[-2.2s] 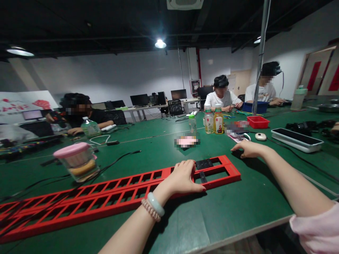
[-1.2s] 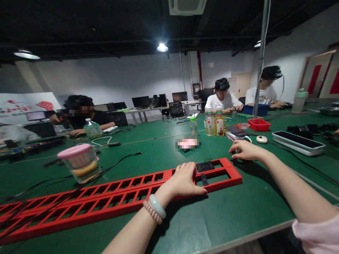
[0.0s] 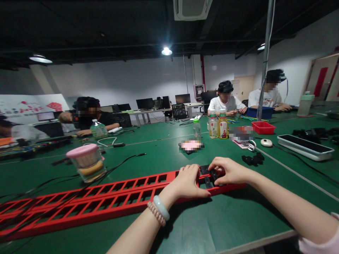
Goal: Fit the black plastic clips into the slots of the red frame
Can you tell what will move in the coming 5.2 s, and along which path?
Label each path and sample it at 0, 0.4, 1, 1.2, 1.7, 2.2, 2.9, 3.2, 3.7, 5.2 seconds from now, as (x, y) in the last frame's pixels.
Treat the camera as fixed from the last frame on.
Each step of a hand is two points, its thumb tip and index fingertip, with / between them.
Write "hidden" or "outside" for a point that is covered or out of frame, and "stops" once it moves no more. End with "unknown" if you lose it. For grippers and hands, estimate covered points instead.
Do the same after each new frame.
black plastic clip: (213, 174) (212, 175) (212, 177) (212, 178) (213, 178) (213, 179) stops
right hand: (218, 185)/(210, 173) (215, 185)/(208, 173) (215, 188)/(208, 175) (215, 190)/(209, 176) (216, 190)/(208, 177) (216, 190)/(208, 177) (216, 190)/(212, 181) (216, 190)/(212, 182) (217, 190)/(213, 183) (248, 155)/(240, 150)

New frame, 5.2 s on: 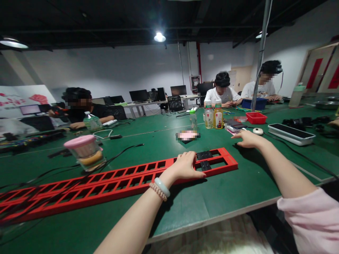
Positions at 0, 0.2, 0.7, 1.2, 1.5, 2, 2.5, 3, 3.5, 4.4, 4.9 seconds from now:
black plastic clip: hidden (237, 145) (236, 144) (229, 138) (222, 139) (214, 152) (215, 153) (213, 157) (213, 158) (211, 161) (212, 162)
right hand: (239, 143)/(232, 138) (244, 147)/(231, 144) (239, 149)/(232, 142) (229, 145)/(227, 137) (222, 147)/(220, 137) (216, 160)/(213, 150) (216, 159)/(213, 150) (215, 165)/(210, 155) (216, 167)/(211, 157) (214, 170)/(209, 160) (214, 171)/(209, 161)

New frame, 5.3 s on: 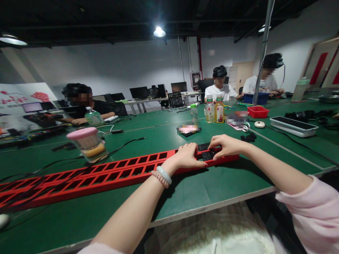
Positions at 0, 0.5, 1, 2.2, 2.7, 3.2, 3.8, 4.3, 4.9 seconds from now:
right hand: (215, 161)/(209, 152) (215, 161)/(208, 153) (215, 161)/(211, 152) (216, 162)/(213, 157) (213, 150)/(211, 149) (238, 138)/(235, 132) (245, 143)/(239, 137) (247, 143)/(239, 137) (251, 141)/(239, 137)

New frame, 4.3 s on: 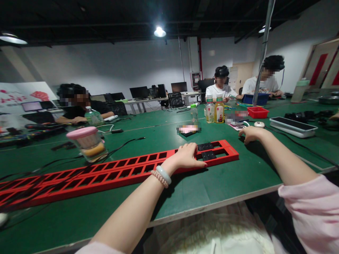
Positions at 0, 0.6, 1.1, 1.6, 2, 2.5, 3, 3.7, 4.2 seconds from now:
black plastic clip: hidden hidden (242, 138) (241, 136) (237, 130) (225, 132) (221, 135) (217, 143) (217, 148)
right hand: (247, 144)/(239, 137) (251, 141)/(238, 138) (250, 141)/(239, 138) (245, 138)/(238, 138) (240, 133)/(231, 129) (230, 136)/(220, 131) (224, 140)/(214, 130) (221, 148)/(212, 139) (220, 153)/(212, 145)

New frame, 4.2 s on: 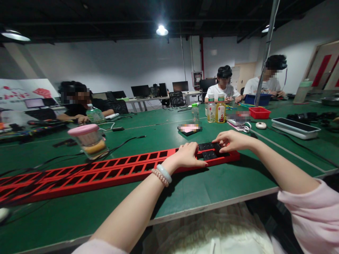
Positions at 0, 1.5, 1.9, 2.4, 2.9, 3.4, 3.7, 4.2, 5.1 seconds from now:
right hand: (221, 153)/(213, 144) (221, 158)/(213, 151) (220, 159)/(213, 151) (218, 159)/(214, 152) (218, 160)/(212, 151) (217, 161)/(213, 154) (218, 161)/(214, 153) (218, 161)/(219, 153) (216, 154)/(218, 153)

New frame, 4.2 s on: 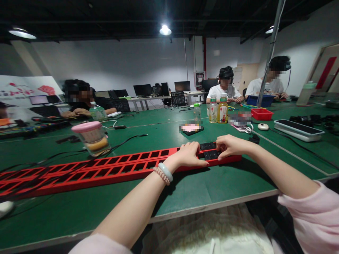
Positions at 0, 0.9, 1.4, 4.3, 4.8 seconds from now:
right hand: (219, 161)/(220, 153) (217, 154)/(219, 153) (223, 141)/(223, 143) unknown

